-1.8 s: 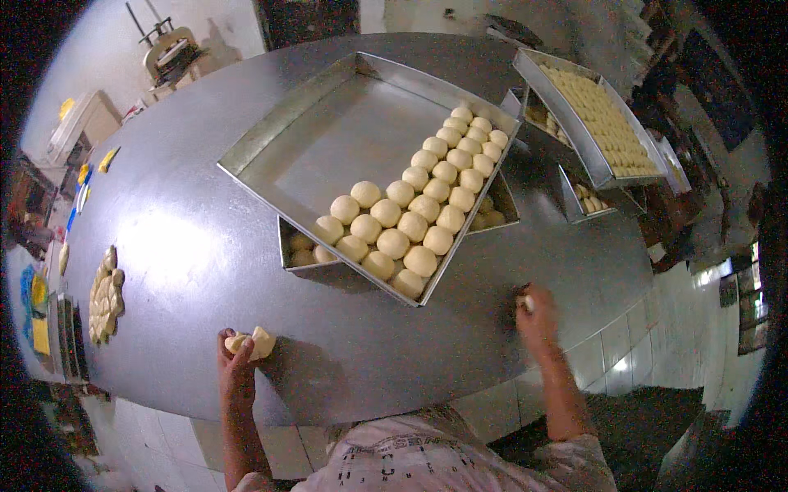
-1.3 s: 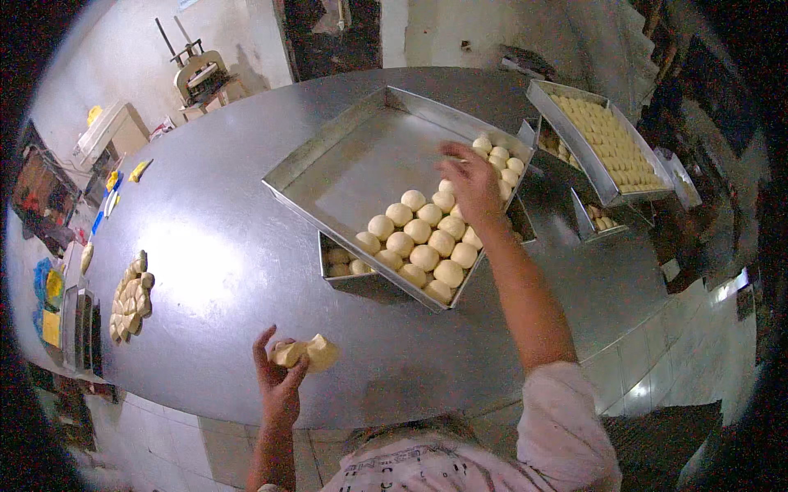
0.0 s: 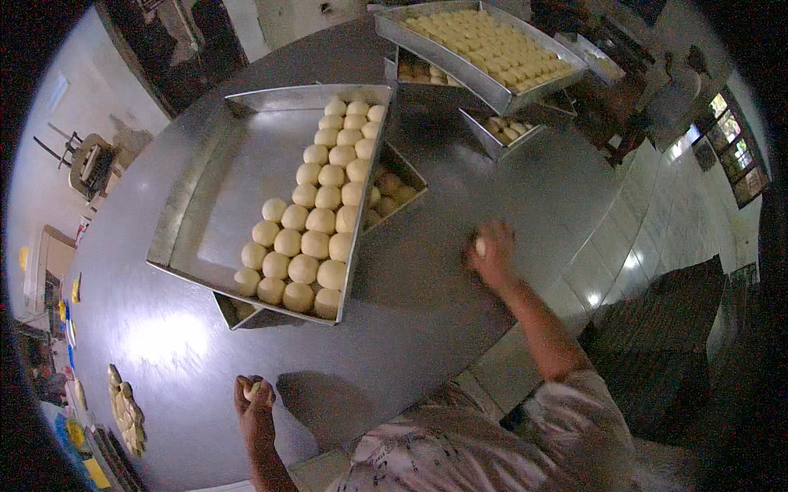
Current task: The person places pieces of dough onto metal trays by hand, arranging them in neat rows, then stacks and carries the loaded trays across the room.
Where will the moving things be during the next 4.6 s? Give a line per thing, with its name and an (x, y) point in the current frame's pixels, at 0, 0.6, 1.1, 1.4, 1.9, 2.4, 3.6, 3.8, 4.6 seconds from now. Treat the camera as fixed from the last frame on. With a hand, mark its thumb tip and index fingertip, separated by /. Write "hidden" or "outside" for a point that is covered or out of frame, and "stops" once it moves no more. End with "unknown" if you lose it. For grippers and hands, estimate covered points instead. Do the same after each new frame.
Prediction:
dough ball: (480, 247) (487, 240) (280, 189) stops
dough ball: (252, 391) (266, 396) (269, 399) (320, 387) (423, 305) (483, 233) (290, 165) stops
left hand: (265, 384)/(254, 388) (271, 398)/(256, 396) (251, 413)/(252, 402) (251, 414)/(296, 392) (250, 368)/(246, 361) (257, 365)/(251, 359) (269, 365)/(253, 353) (238, 377)/(229, 368) (126, 415)/(128, 421)
right hand: (463, 242)/(472, 227) (474, 247)/(480, 225) (258, 188)/(258, 169) (300, 411)/(285, 398) (412, 307)/(417, 288) (470, 234)/(478, 221) (215, 187)/(205, 177) (262, 391)/(236, 380) (289, 400)/(265, 375)

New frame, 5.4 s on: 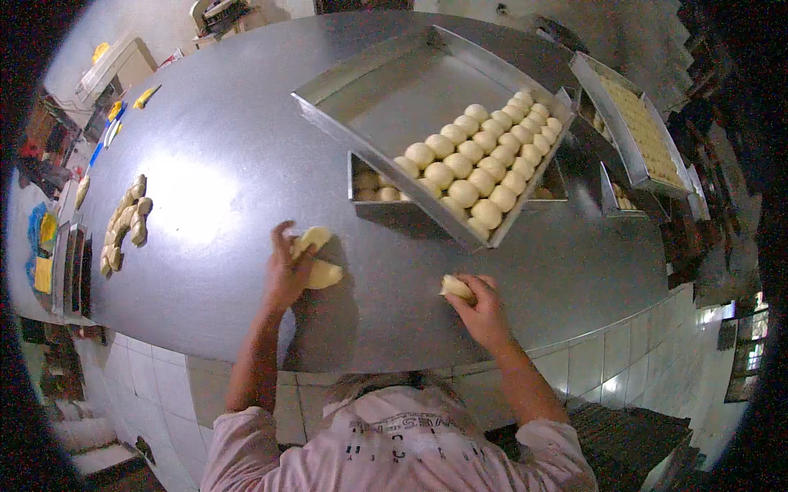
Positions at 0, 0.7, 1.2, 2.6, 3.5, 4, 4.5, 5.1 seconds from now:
dough ball: (456, 288) (510, 307) (541, 252) (486, 103) stops
dough ball: hidden (409, 343) (312, 286) (454, 328) (550, 277) (585, 128) (498, 100) (498, 100)
dough ball: hidden hidden hidden hidden (311, 243) (318, 275) (381, 287) (524, 260)
left hand: (313, 250)/(298, 229) (407, 356)/(408, 339) (319, 306)/(315, 274) (395, 335)/(401, 334) (307, 247)/(305, 233) (318, 288)/(309, 270) (371, 307)/(361, 274) (313, 310)/(303, 299)
right hand: (455, 300)/(457, 275) (498, 309)/(506, 294) (526, 255)/(544, 249) (448, 320)/(437, 308) (516, 268)/(528, 260) (599, 116)/(596, 108) (466, 232)/(461, 195) (505, 262)/(522, 248)

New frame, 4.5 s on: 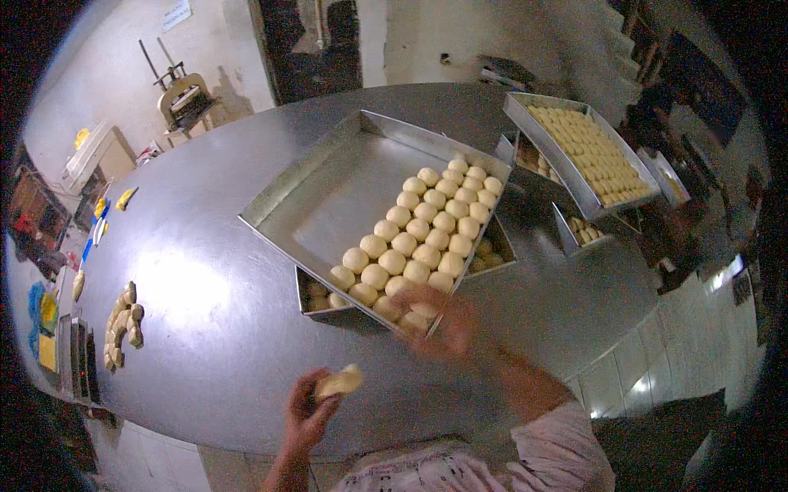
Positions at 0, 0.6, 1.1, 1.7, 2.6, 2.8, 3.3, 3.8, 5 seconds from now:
dough ball: (345, 381) (490, 326) (503, 342) (524, 323) hidden hidden hidden hidden hidden
dough ball: hidden hidden hidden hidden (383, 386) (465, 383) (502, 350) (495, 311) (447, 166)
dough ball: hidden hidden hidden hidden (324, 372) (324, 371) (297, 386) (343, 280) (342, 214)
left hand: (338, 399)/(326, 372) (297, 401)/(286, 393) (319, 387)/(305, 362) (421, 175)/(419, 169) (371, 388)/(365, 384) (341, 394)/(343, 380) (293, 386)/(296, 377) (361, 276)/(344, 277) (361, 217)/(348, 213)
right hand: (396, 336)/(391, 299) (471, 332)/(486, 315) (492, 345)/(501, 330) (512, 324)/(517, 305) (410, 380)/(391, 362) (457, 397)/(453, 379) (491, 350)/(507, 338) (488, 311)/(501, 293) (454, 143)/(460, 139)

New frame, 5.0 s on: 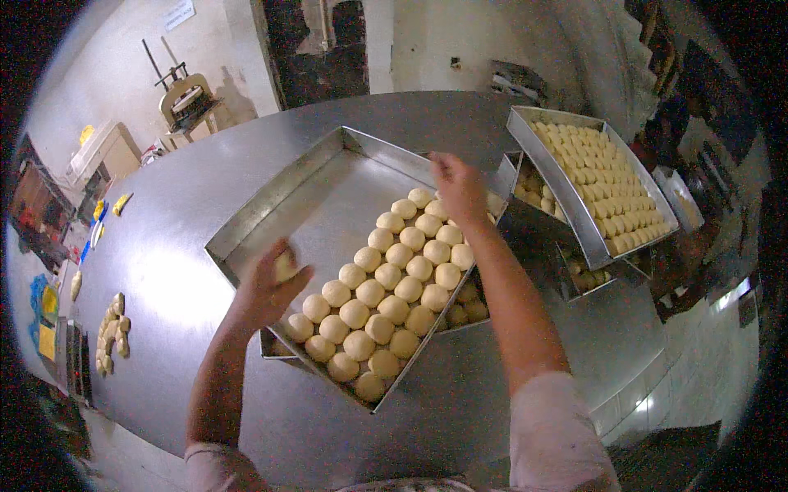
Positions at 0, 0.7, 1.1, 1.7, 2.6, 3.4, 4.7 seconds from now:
dough ball: (284, 264) (461, 420) (507, 380) (493, 384) (457, 140) hidden hidden
left hand: (305, 267)/(292, 262) (237, 451)/(258, 435) (219, 418)/(229, 405) (372, 195)/(358, 196) (426, 227)/(418, 210) (414, 236)/(411, 221) (113, 302)/(123, 289)
right hand: (424, 173)/(432, 167) (468, 405)/(485, 386) (497, 373)/(514, 361) (482, 385)/(493, 370) (472, 138)/(477, 125) (433, 445)/(423, 431) (324, 420)/(313, 386)

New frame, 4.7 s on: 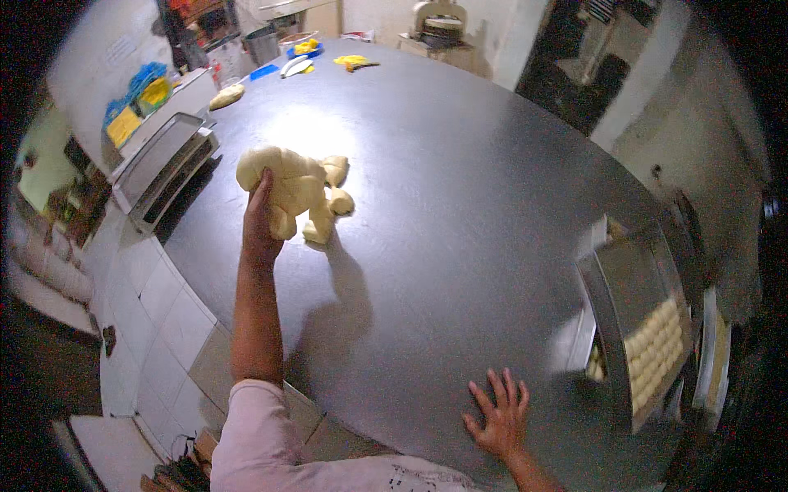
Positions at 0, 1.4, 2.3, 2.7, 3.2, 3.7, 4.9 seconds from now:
segmented dough strip: (286, 184) (518, 367) stops
dough ball: hidden (570, 468) (598, 430) (624, 445) (612, 337) stops
dough ball: hidden (521, 419) (536, 430) (478, 416) (482, 406) (578, 459) (596, 430)
left hand: (264, 173)/(282, 164) (529, 432)/(551, 424) (563, 445)/(571, 427) (526, 431)/(520, 429) (519, 419)/(516, 412) (462, 370)/(473, 339) (523, 379)/(519, 369)
right hand: (464, 420)/(474, 387) (587, 457)/(600, 450) (605, 428)/(614, 426) (625, 440)/(633, 429) (641, 351)/(641, 335) (587, 450)/(599, 441) (608, 426)/(617, 422)

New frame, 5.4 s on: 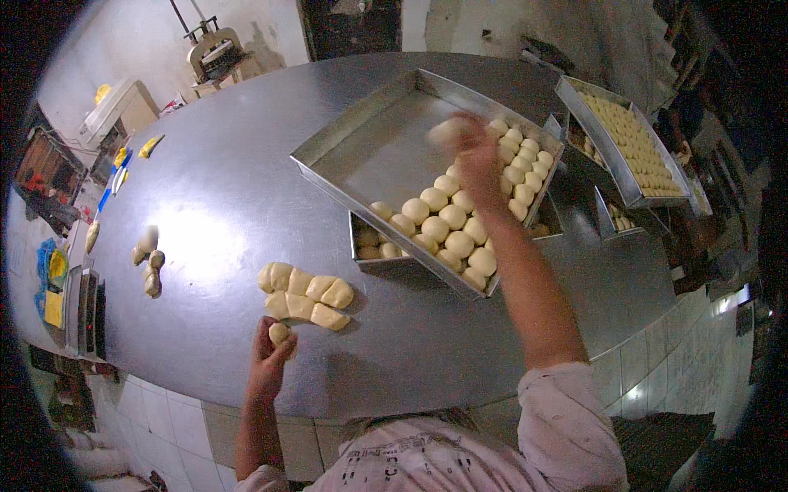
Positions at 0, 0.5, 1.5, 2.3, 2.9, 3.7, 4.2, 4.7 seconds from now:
dough ball: (446, 134) (371, 204) stops
dough ball: (278, 332) (398, 350) (525, 272) (493, 139) (387, 190) stops
dough ball: hidden hidden (190, 285) (249, 345) (500, 346) (508, 321) (531, 279) (496, 121)
dough ball: hidden hidden hidden hidden hidden (161, 350) (279, 302) (267, 340)
left hand: (276, 339)/(272, 333) (288, 349)/(299, 337) (206, 272)/(203, 277) (264, 332)/(253, 337) (264, 335)/(257, 313) (166, 343)/(165, 339) (276, 310)/(266, 294) (278, 327)/(274, 335)
right hand: (442, 135)/(446, 123) (396, 360)/(392, 340) (520, 273)/(534, 263) (487, 145)/(485, 135) (473, 344)/(479, 329) (495, 301)/(508, 288) (530, 283)/(541, 269) (496, 128)/(498, 113)

